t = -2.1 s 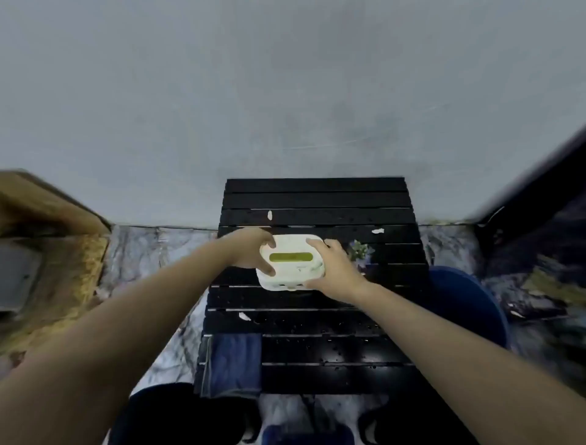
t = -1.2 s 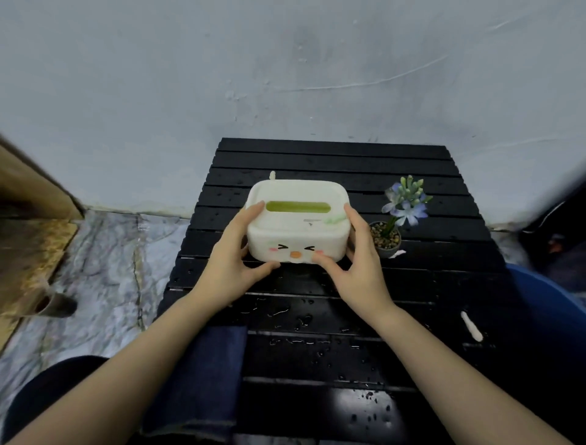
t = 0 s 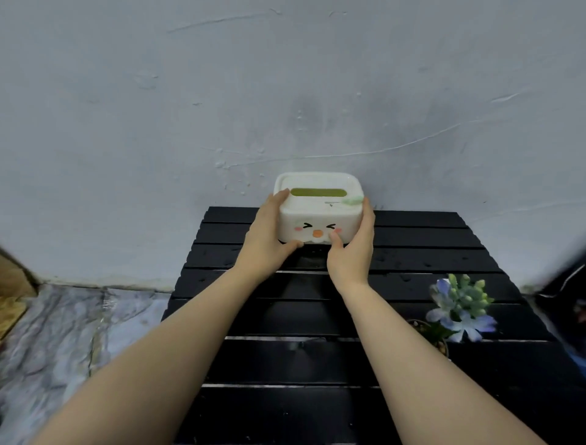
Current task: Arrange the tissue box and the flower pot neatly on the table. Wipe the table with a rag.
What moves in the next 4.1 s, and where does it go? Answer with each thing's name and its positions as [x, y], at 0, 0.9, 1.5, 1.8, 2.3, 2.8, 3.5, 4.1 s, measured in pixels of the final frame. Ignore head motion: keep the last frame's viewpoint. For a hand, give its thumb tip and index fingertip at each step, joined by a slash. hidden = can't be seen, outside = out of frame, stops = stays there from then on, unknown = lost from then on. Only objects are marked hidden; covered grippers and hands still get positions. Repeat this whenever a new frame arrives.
small gray pot with blue flower: [440, 328] [440, 328] [426, 327] [411, 283] [387, 207] [394, 210] [397, 222] [397, 222]
left hand: [302, 244]/[286, 190] [311, 310]/[312, 286] [353, 412]/[336, 358] [367, 351]/[355, 321] [358, 309]/[346, 279] [358, 304]/[348, 282] outside outside
right hand: [333, 232]/[365, 198] [349, 378]/[353, 327] [399, 375]/[397, 330] [394, 321]/[392, 296] [370, 231]/[374, 216] [377, 238]/[386, 214] outside outside

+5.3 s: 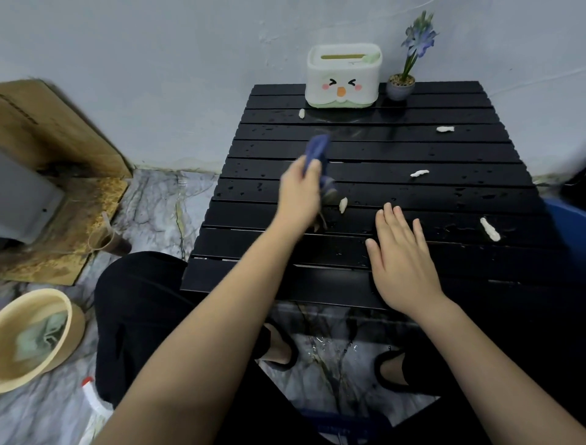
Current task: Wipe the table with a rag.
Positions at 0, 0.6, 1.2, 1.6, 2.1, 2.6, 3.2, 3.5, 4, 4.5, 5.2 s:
blue rag: [319, 174] [287, 169] [248, 112] [302, 127] [342, 107] [258, 196] [419, 185] [307, 194] [341, 223] [473, 204] [433, 166]
white paper scrap: [343, 206] [343, 206] [343, 206] [343, 206] [343, 206] [343, 206] [343, 206] [343, 206] [343, 206] [478, 217] [480, 222]
left hand: [311, 165]/[322, 165] [305, 177]/[296, 168] [246, 116]/[252, 121] [309, 139]/[295, 136] [344, 113]/[353, 121] [262, 208]/[244, 181] [399, 192]/[399, 181] [290, 208]/[293, 182] [335, 231]/[331, 202] [453, 206]/[462, 188] [415, 171]/[413, 156]
right hand: [372, 238]/[382, 211] [374, 236]/[381, 211] [371, 237]/[380, 210] [371, 236]/[380, 209] [371, 236]/[380, 210] [405, 252]/[424, 218] [406, 256]/[424, 224] [407, 256]/[424, 224] [407, 256]/[425, 224] [447, 274]/[456, 241] [505, 270]/[555, 247]

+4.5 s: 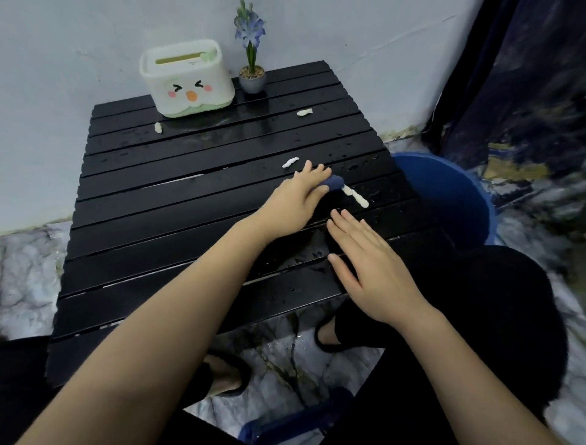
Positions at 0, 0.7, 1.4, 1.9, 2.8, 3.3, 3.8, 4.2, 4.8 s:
blue rag: [324, 186] [278, 163] [245, 125] [302, 147] [302, 171] [326, 226] [419, 178] [320, 172] [356, 184]
white paper scrap: [290, 162] [298, 160] [381, 157] [381, 157] hidden hidden hidden hidden hidden
left hand: [322, 187]/[327, 167] [285, 161]/[280, 147] [245, 128]/[238, 118] [316, 140]/[302, 125] [298, 181]/[303, 157] [327, 234]/[340, 204] [421, 176]/[428, 157] [313, 177]/[321, 151] [357, 188]/[370, 166]
right hand: [331, 254]/[332, 220] [375, 233]/[408, 198] [374, 233]/[408, 199] [375, 232]/[408, 201] [382, 235]/[427, 202] [386, 236]/[433, 208] stops

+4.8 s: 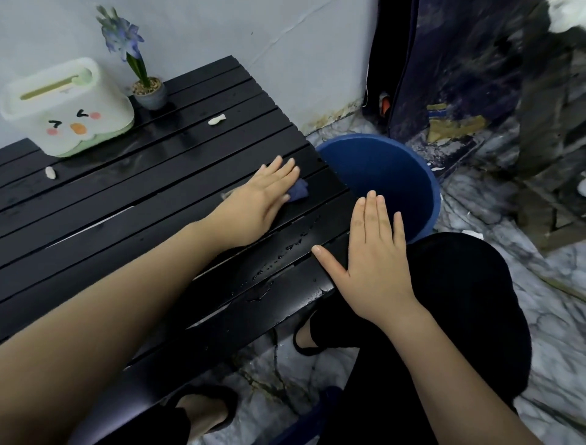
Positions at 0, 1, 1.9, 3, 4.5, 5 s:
blue rag: [282, 192] [190, 340] [355, 178] [93, 321] [293, 172] [116, 192]
left hand: [283, 197]/[292, 168] [199, 353]/[212, 304] [351, 181]/[356, 156] [86, 344]/[74, 308] [304, 174]/[303, 163] [112, 200]/[108, 200]
right hand: [319, 243]/[365, 200] [335, 246]/[381, 208] [349, 250]/[380, 207] [353, 244]/[381, 207] [345, 244]/[380, 206] [344, 244]/[378, 208]

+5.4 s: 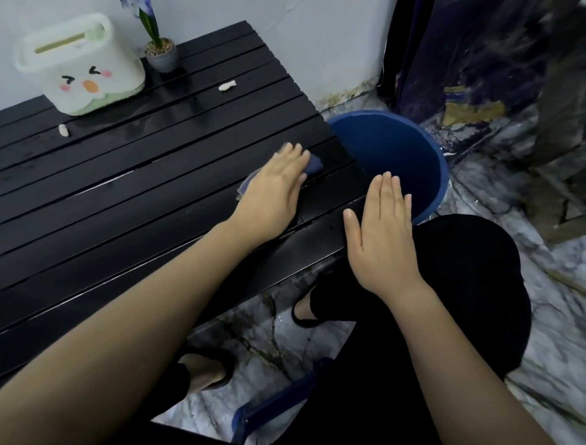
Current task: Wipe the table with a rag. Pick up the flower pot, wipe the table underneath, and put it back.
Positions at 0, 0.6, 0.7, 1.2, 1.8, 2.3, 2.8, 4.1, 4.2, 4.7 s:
small gray pot with blue flower: [156, 39] [156, 39] [156, 39] [156, 39] [156, 39] [156, 39] [151, 30] outside outside outside
blue rag: [291, 172] [317, 239] [289, 194] [318, 247] [229, 244] [128, 189] [91, 148] [218, 39] [184, 23] [241, 41]
left hand: [298, 176]/[301, 152] [297, 248]/[314, 215] [291, 205]/[298, 175] [338, 265]/[353, 242] [235, 263]/[236, 235] [103, 173]/[116, 159] [108, 146]/[82, 133] [205, 45]/[209, 25] [179, 34]/[179, 15] [237, 43]/[243, 33]
right hand: [350, 210]/[382, 179] [360, 209]/[381, 178] [362, 209]/[380, 178] [374, 210]/[380, 179] [283, 224]/[287, 189] [198, 146]/[197, 111] [153, 73]/[138, 43] [177, 6]/outside [180, 1]/outside outside

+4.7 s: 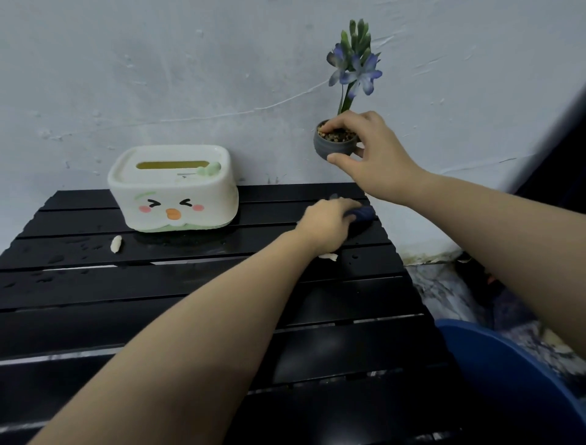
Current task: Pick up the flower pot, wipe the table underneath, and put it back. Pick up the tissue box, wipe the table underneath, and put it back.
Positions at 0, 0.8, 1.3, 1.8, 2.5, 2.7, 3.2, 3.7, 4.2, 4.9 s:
white tissue box with cartoon face: [174, 188] [174, 188] [174, 188] [174, 188] [176, 189] [188, 188] [156, 147] [138, 116] [160, 130] [179, 138]
small gray pot with blue flower: [344, 110] [331, 120] [323, 166] [314, 189] [287, 184] stops
blue rag: [355, 212] [338, 255] [290, 239] [322, 327] outside [30, 233] [101, 241] [96, 191] [174, 214] [121, 256]
white paper scrap: [116, 244] [116, 244] [116, 244] [116, 244] [116, 244] [116, 244] [134, 246] [195, 277] stops
white paper scrap: [329, 257] [326, 289] [341, 357] [342, 358] [334, 363] stops
left hand: [351, 214]/[359, 204] [332, 258]/[344, 243] [283, 248]/[294, 228] [317, 338]/[338, 315] outside [5, 240]/[23, 226] [123, 243]/[123, 237] [83, 200]/[95, 185] [186, 220]/[197, 200] [99, 242]/[126, 223]
right hand: [331, 159]/[323, 134] [323, 166]/[312, 141] [313, 206]/[306, 184] [300, 231]/[294, 203] [169, 213]/[206, 147] [168, 217]/[202, 150] [123, 176]/[170, 116] [98, 144]/[154, 87] [137, 158]/[181, 110] [148, 167]/[200, 113]

